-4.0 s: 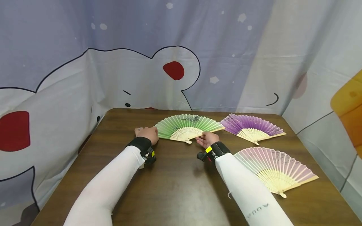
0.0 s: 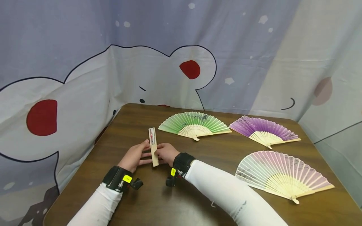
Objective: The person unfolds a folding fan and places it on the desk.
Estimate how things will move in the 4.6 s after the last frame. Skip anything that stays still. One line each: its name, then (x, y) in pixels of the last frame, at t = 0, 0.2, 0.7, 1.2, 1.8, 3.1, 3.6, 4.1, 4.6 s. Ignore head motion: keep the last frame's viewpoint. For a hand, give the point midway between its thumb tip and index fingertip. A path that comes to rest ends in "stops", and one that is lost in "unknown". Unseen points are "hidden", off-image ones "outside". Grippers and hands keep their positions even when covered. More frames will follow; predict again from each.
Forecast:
white folding fan with red blossoms: (153, 146) (155, 144) (184, 137) (216, 139) (222, 143) (225, 139) (226, 137) (225, 134) (223, 132)
left hand: (148, 142) (151, 141) (173, 137) (202, 143) (209, 146) (206, 144) (203, 144) (200, 141) (197, 138)
right hand: (153, 150) (156, 147) (176, 139) (203, 145) (210, 151) (213, 151) (215, 147) (219, 146) (222, 145)

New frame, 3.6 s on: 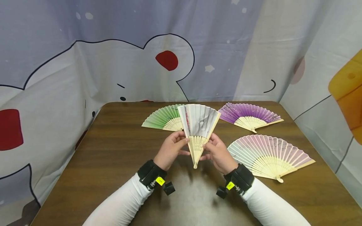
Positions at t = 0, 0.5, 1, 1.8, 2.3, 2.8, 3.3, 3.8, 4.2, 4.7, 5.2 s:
white folding fan with red blossoms: (198, 130) (198, 127) (197, 124) (197, 122) (198, 121) (199, 118) (201, 117) (204, 115) stops
left hand: (187, 137) (184, 134) (180, 132) (179, 133) (179, 134) (177, 133) (178, 132) (179, 136) (179, 133) (173, 128) (168, 128)
right hand: (199, 139) (203, 137) (207, 136) (209, 134) (211, 133) (214, 132) (219, 131) (221, 129) (223, 128) (224, 126) (227, 128)

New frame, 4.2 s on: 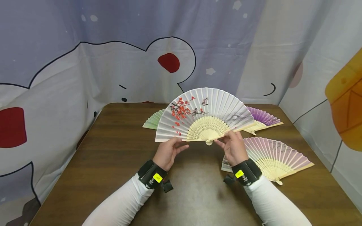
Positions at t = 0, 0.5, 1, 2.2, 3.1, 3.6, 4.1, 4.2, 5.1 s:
white folding fan with red blossoms: (206, 116) (208, 114) (205, 114) (176, 141) (171, 155) (173, 159) (173, 160) (173, 160) (169, 157)
left hand: (180, 134) (174, 129) (169, 128) (129, 146) (132, 169) (130, 172) (131, 174) (131, 174) (127, 169)
right hand: (223, 130) (225, 128) (228, 130) (216, 144) (211, 151) (209, 154) (210, 158) (210, 158) (210, 164)

